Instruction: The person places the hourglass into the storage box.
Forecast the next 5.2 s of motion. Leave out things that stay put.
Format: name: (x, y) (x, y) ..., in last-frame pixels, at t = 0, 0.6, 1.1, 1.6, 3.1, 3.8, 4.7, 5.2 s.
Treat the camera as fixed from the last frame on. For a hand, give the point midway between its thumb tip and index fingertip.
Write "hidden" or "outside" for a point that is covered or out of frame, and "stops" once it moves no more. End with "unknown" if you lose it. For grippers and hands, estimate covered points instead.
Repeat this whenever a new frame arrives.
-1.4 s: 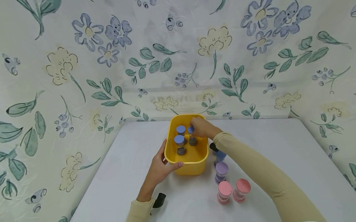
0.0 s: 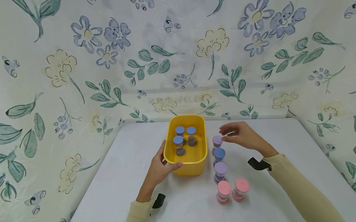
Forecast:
blue hourglass: (219, 157) (219, 157) (218, 157) (219, 157) (219, 128) (201, 125) (192, 136) (193, 139)
right hand: (211, 134) (213, 148) (209, 153) (210, 153) (210, 121) (192, 117) (181, 130) (180, 134)

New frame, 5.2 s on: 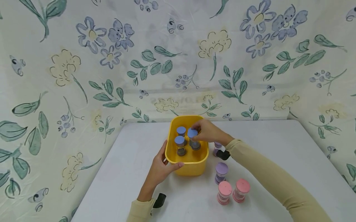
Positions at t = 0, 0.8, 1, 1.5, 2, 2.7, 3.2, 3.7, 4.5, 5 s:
blue hourglass: (194, 139) (193, 144) (192, 144) (192, 145) stops
light purple hourglass: (217, 147) (217, 147) (217, 147) (217, 147) (217, 147) (217, 147) (217, 147) (217, 147) (218, 147) (224, 135)
right hand: (182, 134) (182, 141) (183, 142) (183, 143) (183, 143) (191, 128) (206, 128) (209, 139) (209, 141) (214, 129)

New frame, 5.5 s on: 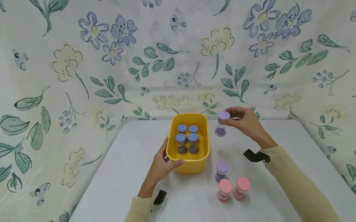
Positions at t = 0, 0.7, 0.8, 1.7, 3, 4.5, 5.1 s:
light purple hourglass: (222, 123) (196, 129) (193, 131) (183, 146) (180, 151) stops
right hand: (212, 117) (188, 122) (185, 124) (174, 141) (171, 151) (174, 142) (202, 136)

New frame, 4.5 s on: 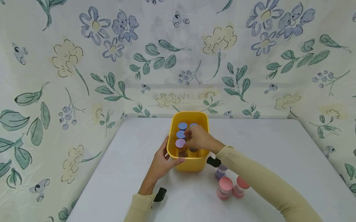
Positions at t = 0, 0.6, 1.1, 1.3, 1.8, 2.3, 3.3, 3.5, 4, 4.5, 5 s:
pink hourglass: (240, 188) (240, 188) (240, 188) (240, 188) (240, 188) (242, 186) (246, 168) (247, 162) (237, 145) (217, 134) (196, 135)
right hand: (175, 140) (203, 135) (225, 153) (231, 160) (233, 177) (233, 180) (237, 160) (238, 154) (228, 136) (207, 126) (187, 128)

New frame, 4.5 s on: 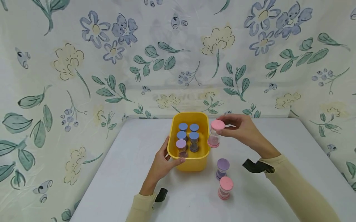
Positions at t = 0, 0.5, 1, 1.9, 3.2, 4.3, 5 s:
pink hourglass: (216, 134) (196, 135) (187, 142) (181, 151) (180, 155) stops
right hand: (206, 126) (187, 128) (177, 135) (170, 148) (170, 153) (196, 138) (215, 150)

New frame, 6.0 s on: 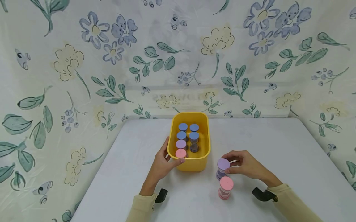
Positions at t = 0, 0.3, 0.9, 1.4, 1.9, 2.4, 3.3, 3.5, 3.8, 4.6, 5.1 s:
purple hourglass: (222, 169) (224, 168) (227, 152) (224, 142) (220, 137) (213, 134) (195, 136) (194, 137) (193, 141) (192, 146) (192, 147)
right hand: (213, 163) (215, 161) (219, 144) (216, 133) (210, 128) (204, 125) (186, 129) (184, 130) (182, 133) (181, 142) (181, 145)

